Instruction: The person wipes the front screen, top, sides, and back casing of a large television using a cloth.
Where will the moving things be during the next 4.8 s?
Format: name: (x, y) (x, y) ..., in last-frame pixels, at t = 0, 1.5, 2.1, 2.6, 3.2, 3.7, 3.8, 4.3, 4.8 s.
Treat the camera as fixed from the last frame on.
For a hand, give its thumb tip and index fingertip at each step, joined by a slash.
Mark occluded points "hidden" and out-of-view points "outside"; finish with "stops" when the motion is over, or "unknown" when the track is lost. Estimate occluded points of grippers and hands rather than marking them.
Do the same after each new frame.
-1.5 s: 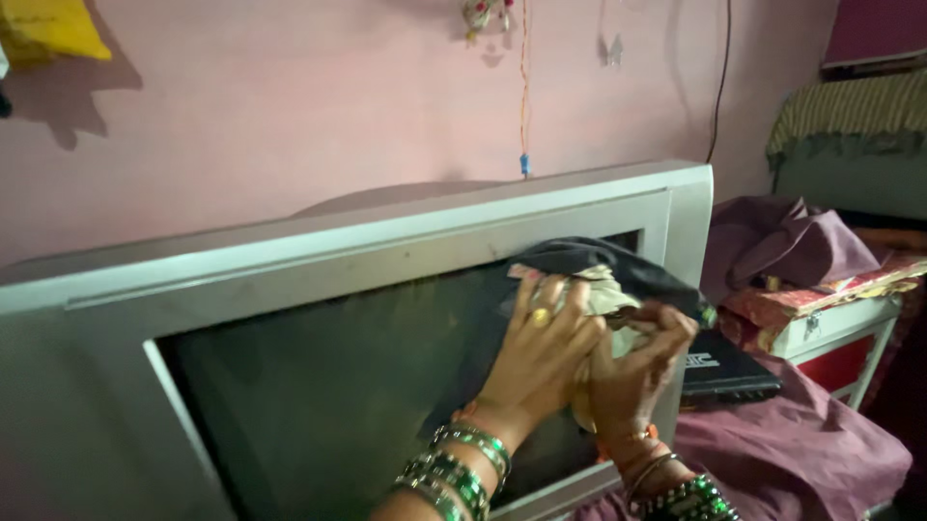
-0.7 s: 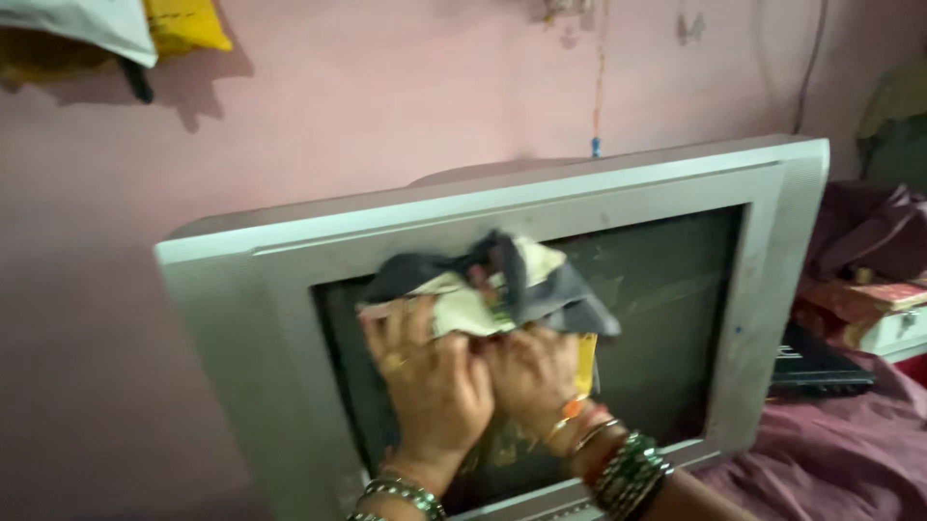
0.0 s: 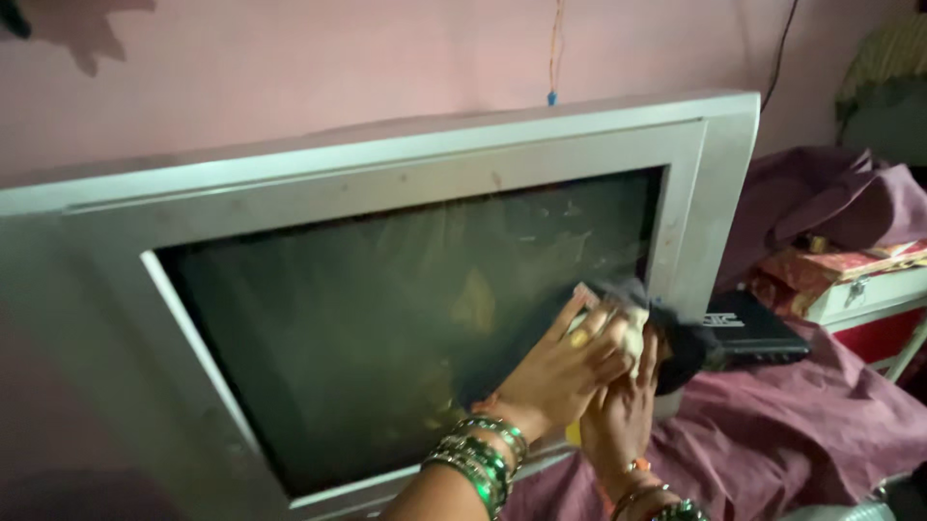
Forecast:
dark grey, cream and yellow cloth: (637, 333) (460, 386) (583, 258) (548, 450) (500, 169) (324, 197) (231, 214) (340, 185) (600, 124)
left hand: (607, 376)/(628, 357) (402, 452)/(428, 436) (558, 310)/(568, 291) (521, 479)/(534, 463) (464, 123)/(460, 111) (276, 133)/(267, 145) (142, 142)/(150, 148) (332, 106)/(322, 122) (607, 81)/(598, 114)
right hand: (590, 374)/(615, 335) (460, 444)/(464, 433) (571, 273)/(590, 212) (571, 462)/(579, 401) (497, 103)/(518, 128) (335, 154)/(350, 162) (228, 168)/(244, 168) (376, 136)/(386, 139) (637, 80)/(644, 110)

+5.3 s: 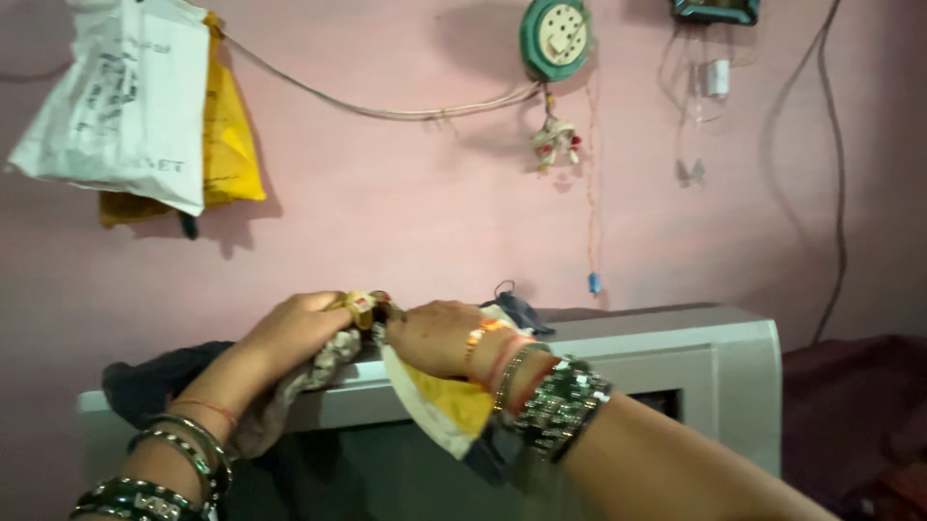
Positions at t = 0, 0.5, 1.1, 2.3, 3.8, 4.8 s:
dark grey, cream and yellow cloth: (374, 355) (551, 349) (509, 356) (628, 340) (695, 354) (376, 361)
left hand: (365, 304)/(369, 317) (543, 310)/(535, 302) (479, 306)/(492, 304) (606, 288)/(605, 290) (684, 293)/(676, 275) (375, 303)/(372, 310)
right hand: (400, 338)/(413, 337) (582, 337)/(578, 328) (533, 329)/(534, 325) (653, 317)/(658, 313) (731, 324)/(718, 308) (386, 350)/(410, 352)

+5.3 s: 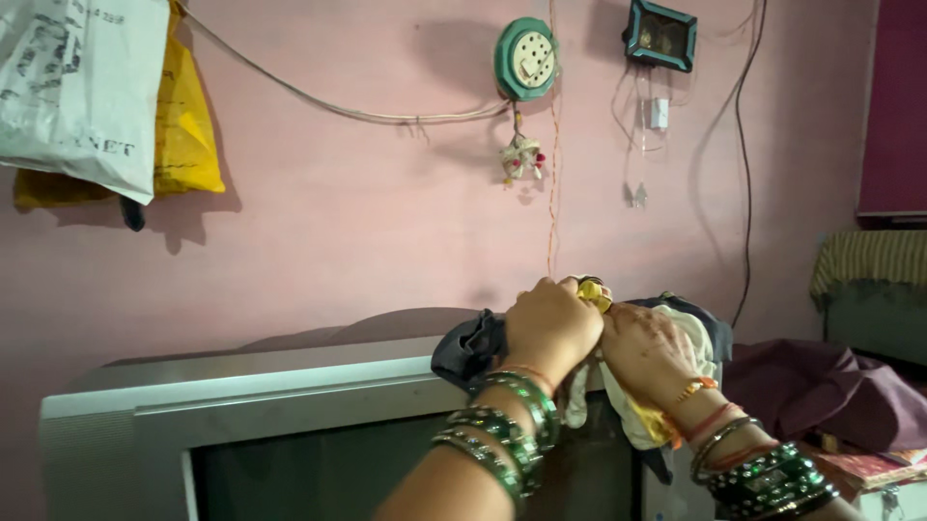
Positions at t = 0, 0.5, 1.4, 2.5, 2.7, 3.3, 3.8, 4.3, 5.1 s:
dark grey, cream and yellow cloth: (597, 355) (299, 367) (463, 357) (133, 411) (62, 438) (62, 443) outside (54, 481) (29, 466)
left hand: (580, 303)/(572, 295) (286, 315)/(293, 312) (430, 320)/(436, 302) (105, 433)/(127, 392) outside/(48, 470) (46, 508)/(43, 474) outside outside/(14, 479) (8, 506)/outside
right hand: (605, 327)/(609, 329) (319, 354)/(339, 364) (505, 345)/(511, 339) (103, 381)/(145, 357) (56, 463)/(47, 396) (56, 483)/(50, 421) outside outside/(90, 464) (53, 474)/(52, 416)

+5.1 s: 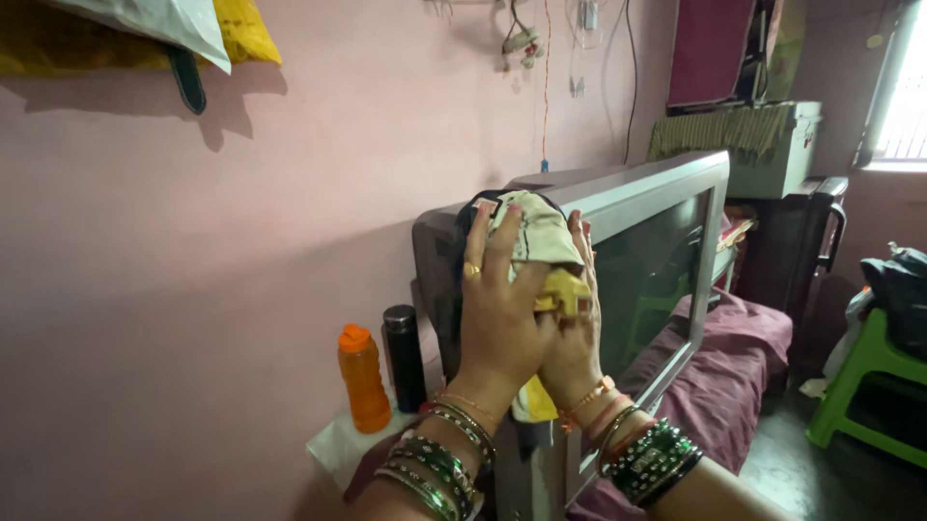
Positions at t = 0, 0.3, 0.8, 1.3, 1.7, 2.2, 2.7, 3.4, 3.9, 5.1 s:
dark grey, cream and yellow cloth: (536, 268) (529, 362) (525, 243) (501, 321) (551, 259) (527, 296) (552, 321) (525, 442) (533, 226) (522, 242)
left hand: (550, 290)/(548, 270) (547, 395)/(545, 363) (553, 274)/(543, 243) (529, 368)/(518, 329) (580, 301)/(555, 252) (567, 350)/(550, 331) (571, 357)/(562, 328) (551, 489)/(561, 447) (556, 243)/(547, 218) (568, 267)/(553, 246)
right hand: (514, 284)/(535, 230) (534, 377)/(543, 333) (552, 259)/(602, 198) (519, 364)/(510, 303) (544, 259)/(580, 225) (539, 348)/(554, 296) (525, 322)/(532, 279) (546, 483)/(563, 438) (545, 241)/(554, 190) (522, 262)/(561, 198)

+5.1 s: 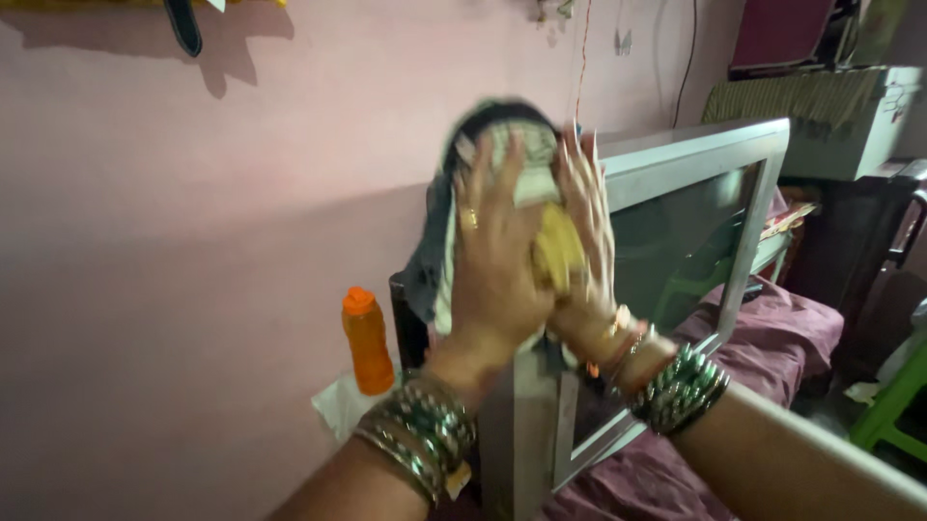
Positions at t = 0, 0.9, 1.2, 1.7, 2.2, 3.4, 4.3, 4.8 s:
dark grey, cream and yellow cloth: (514, 210) (506, 383) (512, 208) (505, 352) (505, 338) (504, 391) (501, 358) (492, 318)
left hand: (566, 242)/(551, 217) (545, 441)/(533, 416) (564, 227)/(546, 206) (553, 401)/(542, 382) (545, 395)/(539, 377) (535, 438)/(532, 421) (545, 398)/(538, 375) (545, 334)/(533, 299)
right hand: (512, 233)/(563, 161) (521, 421)/(553, 368) (532, 212)/(563, 148) (544, 395)/(553, 336) (547, 390)/(553, 313) (528, 432)/(551, 372) (540, 384)/(544, 335) (517, 338)/(538, 273)

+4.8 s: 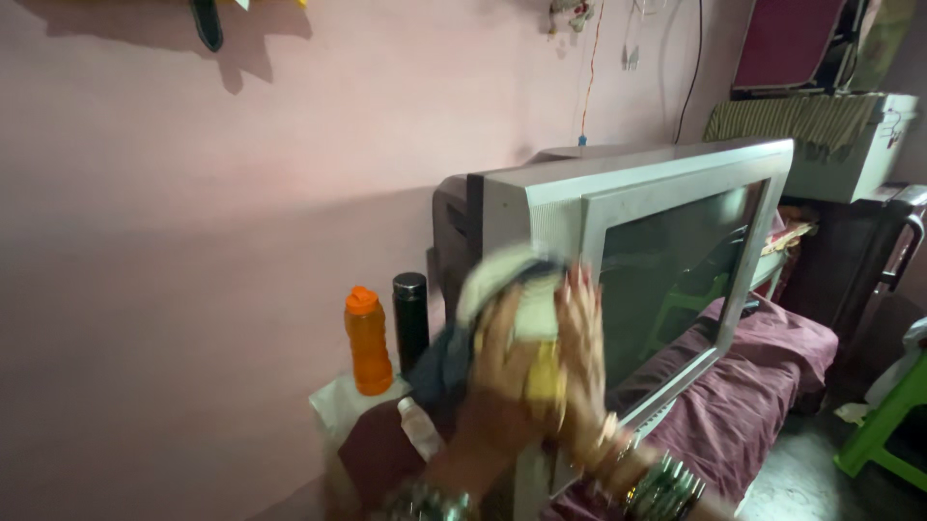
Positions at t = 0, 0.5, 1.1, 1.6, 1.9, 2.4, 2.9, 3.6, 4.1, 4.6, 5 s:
dark grey, cream and yellow cloth: (510, 326) (503, 207) (499, 230) (465, 227) (457, 211) (438, 196) (435, 253) (461, 272) (469, 359) (460, 346) (473, 286)
left hand: (562, 344)/(552, 309) (543, 208)/(523, 181) (489, 169)/(497, 158) (458, 179)/(475, 169) (451, 157)/(470, 156) (460, 185)/(464, 154) (464, 206)/(465, 184) (477, 306)/(483, 263) (514, 343)/(520, 321) (478, 354)/(492, 329) (484, 304)/(474, 272)
right hand: (533, 346)/(558, 283) (549, 189)/(536, 141) (486, 142)/(498, 143) (438, 172)/(481, 175) (442, 166)/(470, 170) (460, 205)/(471, 192) (436, 193)/(463, 172) (464, 221)/(474, 165) (461, 244)/(470, 187) (436, 276)/(446, 222) (424, 303)/(431, 261)

